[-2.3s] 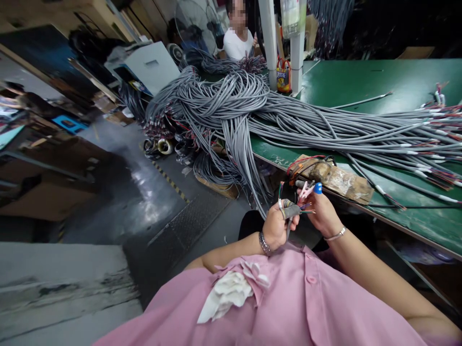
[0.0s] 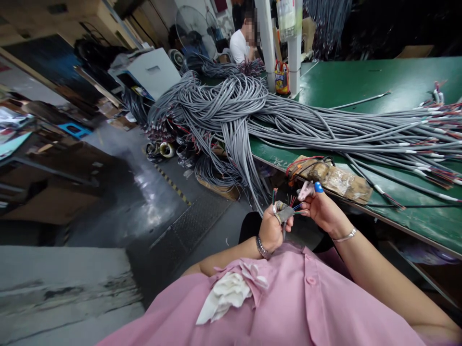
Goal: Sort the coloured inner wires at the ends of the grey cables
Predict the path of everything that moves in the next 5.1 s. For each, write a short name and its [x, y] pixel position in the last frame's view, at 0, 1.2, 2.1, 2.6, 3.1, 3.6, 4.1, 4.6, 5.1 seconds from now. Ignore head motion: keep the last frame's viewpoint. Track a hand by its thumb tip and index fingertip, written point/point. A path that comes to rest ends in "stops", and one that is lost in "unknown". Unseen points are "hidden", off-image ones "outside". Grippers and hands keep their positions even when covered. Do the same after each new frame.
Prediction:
grey cable with coloured inner wires: [285, 216] [289, 213] [288, 213] [283, 215] [286, 210] [286, 211] [286, 216] [291, 224] [293, 228]
left hand: [292, 209]/[287, 215] [293, 207]/[291, 209] [293, 208]/[289, 210] [289, 208]/[285, 213] [293, 203]/[289, 207] [293, 204]/[289, 208] [292, 212]/[288, 217] [301, 222]/[296, 227] [303, 233]/[299, 235]
right hand: [315, 186]/[303, 193] [312, 187]/[306, 189] [312, 187]/[305, 190] [314, 187]/[305, 191] [314, 185]/[304, 192] [315, 185]/[305, 189] [302, 208]/[301, 212] [307, 206]/[303, 206] [296, 220]/[297, 223]

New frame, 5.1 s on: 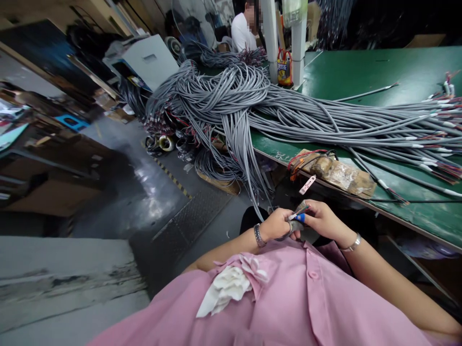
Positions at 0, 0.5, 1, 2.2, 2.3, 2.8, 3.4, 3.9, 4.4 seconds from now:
grey cable with coloured inner wires: [295, 222] [290, 217] [290, 214] [285, 213] [285, 214] [284, 215] [286, 217] [288, 222] [288, 212]
left hand: [304, 227]/[300, 229] [298, 209]/[295, 215] [295, 209]/[296, 216] [288, 205]/[291, 211] [289, 206]/[292, 213] [289, 207]/[289, 214] [292, 211]/[292, 218] [297, 217]/[297, 224] [294, 208]/[294, 213]
right hand: [298, 214]/[299, 217] [303, 212]/[304, 214] [301, 206]/[304, 209] [296, 205]/[299, 209] [297, 205]/[298, 209] [305, 198]/[302, 206] [302, 204]/[297, 201] [297, 209]/[298, 211] [320, 179]/[304, 189]

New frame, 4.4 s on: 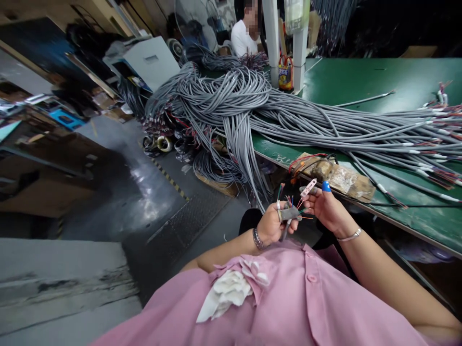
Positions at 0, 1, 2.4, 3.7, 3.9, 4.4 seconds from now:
left hand: [296, 211]/[295, 216] [299, 203]/[298, 208] [300, 204]/[299, 210] [296, 202]/[297, 209] [294, 204]/[294, 210] [296, 200]/[296, 206]

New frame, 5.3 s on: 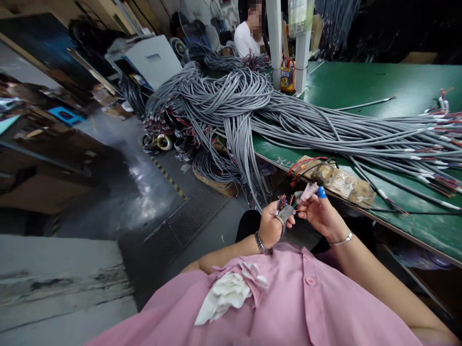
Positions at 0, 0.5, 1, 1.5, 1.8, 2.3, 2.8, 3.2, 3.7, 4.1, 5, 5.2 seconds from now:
grey cable with coloured inner wires: [285, 214] [296, 226] [289, 213] [290, 210] [289, 210] [289, 213] [286, 211] [291, 208] [287, 212] [289, 218] hidden hidden
left hand: [292, 207]/[292, 213] [308, 229]/[302, 232] [295, 206]/[294, 211] [297, 203]/[295, 211] [295, 204]/[295, 210] [295, 206]/[295, 212] [293, 204]/[289, 210] [299, 203]/[295, 208] [295, 210]/[291, 205] [299, 221]/[297, 215] [297, 241]/[300, 233] [302, 240]/[304, 233]
right hand: [320, 189]/[303, 198] [300, 215]/[302, 218] [319, 189]/[307, 198] [318, 184]/[309, 188] [318, 185]/[310, 189] [321, 186]/[308, 191] [317, 188]/[307, 193] [315, 187]/[307, 189] [324, 192]/[314, 196] [307, 216]/[305, 207] [307, 232]/[307, 223] [311, 231]/[310, 221]

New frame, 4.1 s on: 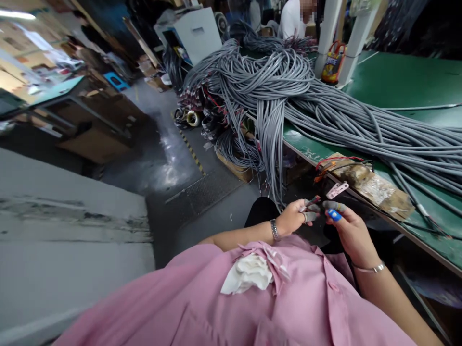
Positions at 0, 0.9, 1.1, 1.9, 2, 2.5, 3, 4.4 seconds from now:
grey cable with coloured inner wires: hidden [320, 224] [324, 224] [315, 222] [315, 220] [305, 211] [311, 219] [309, 221]
left hand: [320, 216]/[318, 210] [313, 235]/[317, 229] [318, 235]/[321, 230] [326, 228]/[319, 229] [324, 225]/[319, 226] [310, 209]/[307, 213] [319, 224]/[312, 221] [317, 224]/[311, 226]
right hand: [330, 213]/[329, 205] [326, 229]/[326, 221] [329, 229]/[330, 220] [321, 216]/[324, 218] [320, 212]/[322, 216] [324, 210]/[320, 212] [316, 215]/[317, 216] [317, 217]/[317, 219]

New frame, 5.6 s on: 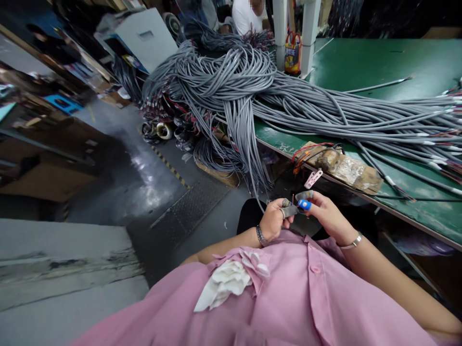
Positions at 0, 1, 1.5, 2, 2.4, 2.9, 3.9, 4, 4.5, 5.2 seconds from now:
grey cable with coloured inner wires: [292, 210] [292, 214] [294, 216] [293, 212] [294, 212] [291, 209] [300, 196] stops
left hand: [296, 209]/[290, 213] [298, 212]/[292, 217] [301, 216]/[294, 222] [298, 211]/[292, 217] [300, 211]/[294, 217] [296, 208]/[290, 215] [306, 197]/[302, 197] stops
right hand: [301, 204]/[300, 201] [314, 194]/[316, 197] [297, 211]/[299, 213] [310, 195]/[309, 201] [302, 207]/[302, 209] [302, 206]/[304, 210] [323, 173]/[310, 182] stops

